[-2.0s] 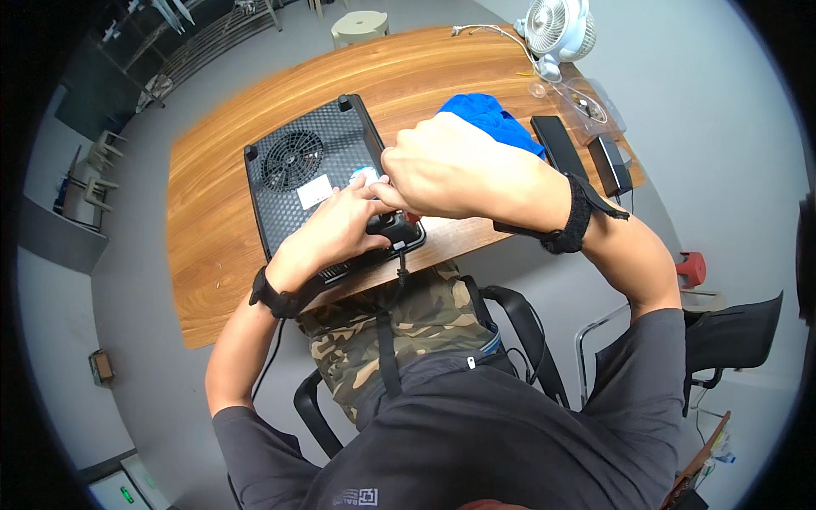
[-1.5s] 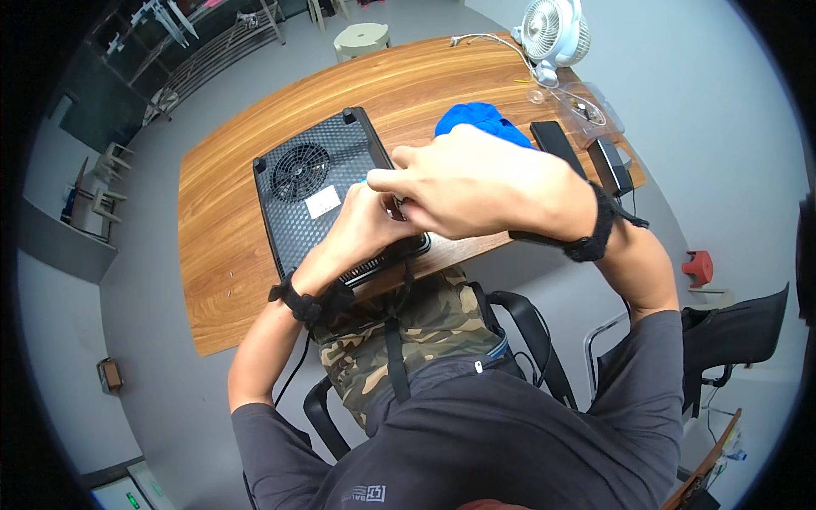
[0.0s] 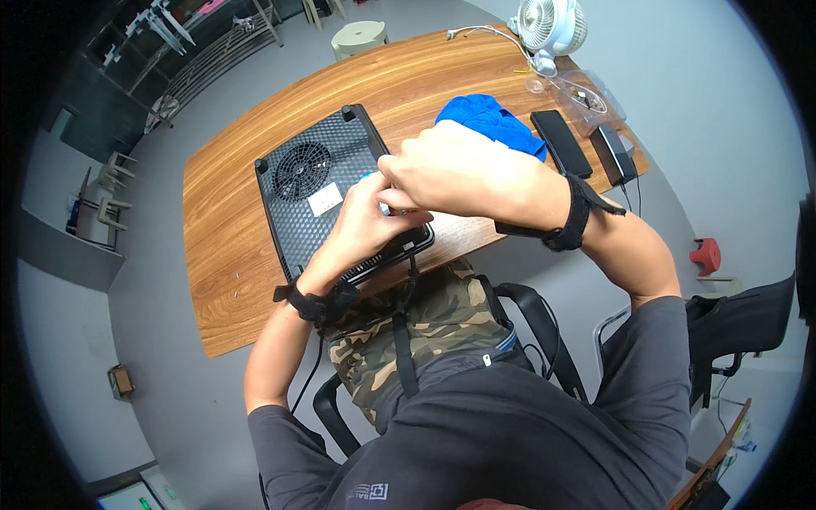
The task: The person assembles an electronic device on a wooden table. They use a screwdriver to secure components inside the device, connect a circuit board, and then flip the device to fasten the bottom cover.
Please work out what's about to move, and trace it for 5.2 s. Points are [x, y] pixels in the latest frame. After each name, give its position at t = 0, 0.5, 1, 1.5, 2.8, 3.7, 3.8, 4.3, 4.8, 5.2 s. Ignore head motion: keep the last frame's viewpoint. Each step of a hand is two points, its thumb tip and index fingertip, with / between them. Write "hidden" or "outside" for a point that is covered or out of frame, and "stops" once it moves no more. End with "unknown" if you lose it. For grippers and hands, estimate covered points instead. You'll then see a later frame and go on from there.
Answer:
red and black screwdriver: [388, 207] [389, 207] [390, 206] [396, 203] [393, 211] [411, 199] [408, 194] [388, 160] [350, 121] [327, 124]
left hand: [427, 218]/[415, 193] [423, 219]/[412, 194] [422, 219]/[413, 203] [421, 220]/[409, 204] [423, 221]/[413, 198] [374, 242]/[376, 198] [373, 241]/[376, 198] [389, 258]/[393, 210] [345, 236]/[345, 206] [229, 272]/[226, 267]
right hand: [388, 199]/[410, 175] [389, 202]/[401, 172] [393, 195]/[399, 168] [406, 201]/[408, 178] [401, 203]/[405, 175] [419, 205]/[411, 175] [410, 197]/[405, 164] [406, 159]/[408, 122] [367, 114]/[367, 83] [341, 115]/[344, 87]

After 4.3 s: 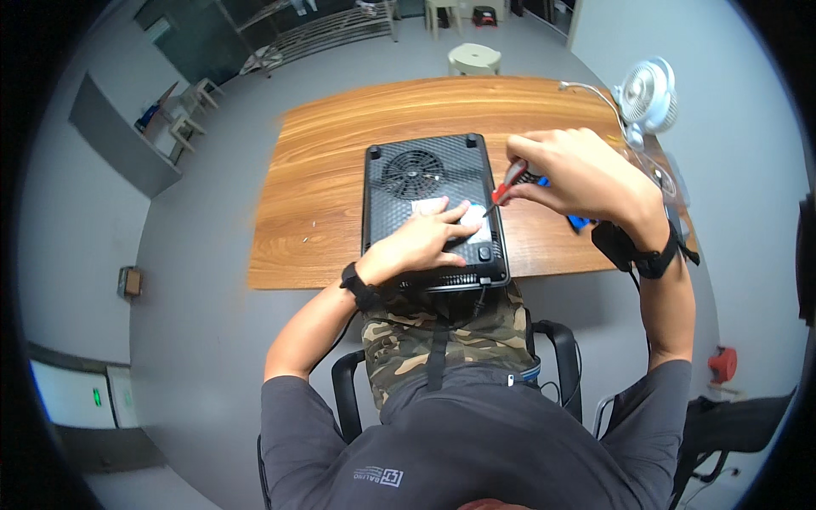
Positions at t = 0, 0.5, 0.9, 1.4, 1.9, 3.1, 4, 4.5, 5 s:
red and black screwdriver: [505, 187] [483, 144] [461, 139] [451, 144] [449, 127] [449, 121] [488, 102] [507, 90] [494, 97]
small silver screw: hidden hidden hidden hidden [384, 180] [412, 171] [438, 155] [487, 103] [481, 106]
left hand: [462, 265]/[478, 226] [436, 233]/[443, 208] [307, 226]/[306, 220] [308, 229]/[313, 223] [378, 181]/[379, 184] [403, 170]/[411, 169] [422, 145]/[432, 150] [465, 208]/[477, 175] [465, 212]/[477, 178]
right hand: [519, 192]/[528, 163] [499, 145]/[504, 119] [476, 136]/[483, 114] [463, 145]/[468, 122] [461, 128]/[472, 109] [469, 123]/[474, 100] [511, 102]/[519, 85] [514, 96]/[526, 81] [503, 102]/[509, 87]

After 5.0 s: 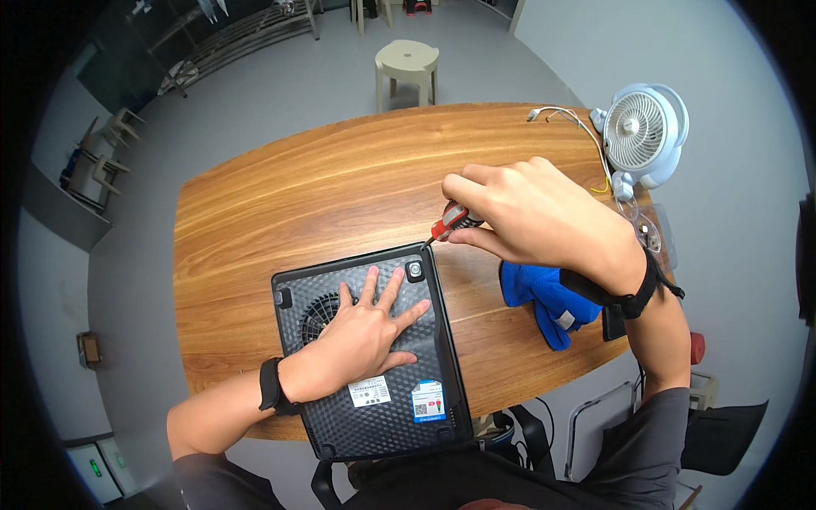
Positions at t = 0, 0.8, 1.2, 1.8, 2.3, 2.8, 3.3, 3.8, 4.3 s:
red and black screwdriver: [446, 224] [413, 221] hidden hidden hidden hidden hidden [425, 213] [426, 220]
right hand: [462, 234]/[472, 200] [416, 221]/[437, 197] [412, 211]/[430, 193] [409, 217]/[413, 189] [423, 207]/[419, 187] [423, 224]/[436, 205] [426, 219]/[430, 196] [421, 225]/[443, 198] [426, 224]/[439, 199]

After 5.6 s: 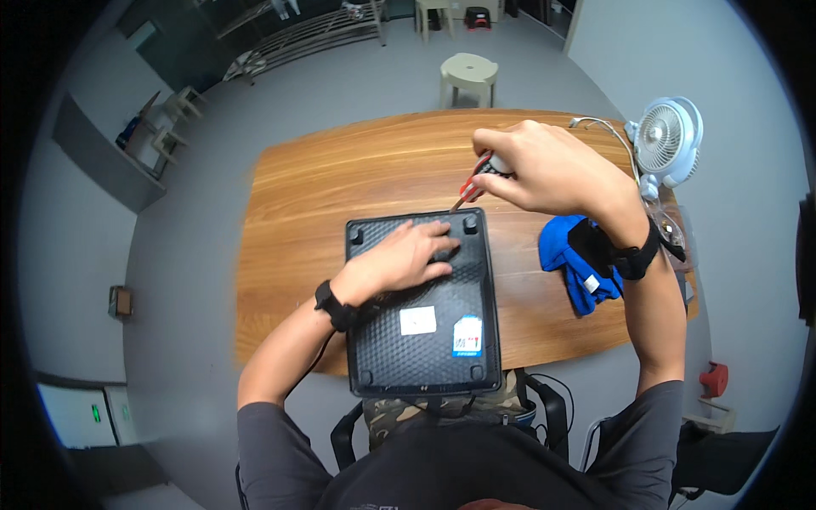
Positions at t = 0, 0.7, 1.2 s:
red and black screwdriver: [473, 185] [365, 263] [369, 268]
left hand: [445, 271]/[453, 244] [302, 296]/[299, 290] [305, 297]/[302, 293]
right hand: [485, 180]/[498, 162] [368, 261]/[380, 234] [373, 267]/[383, 239]

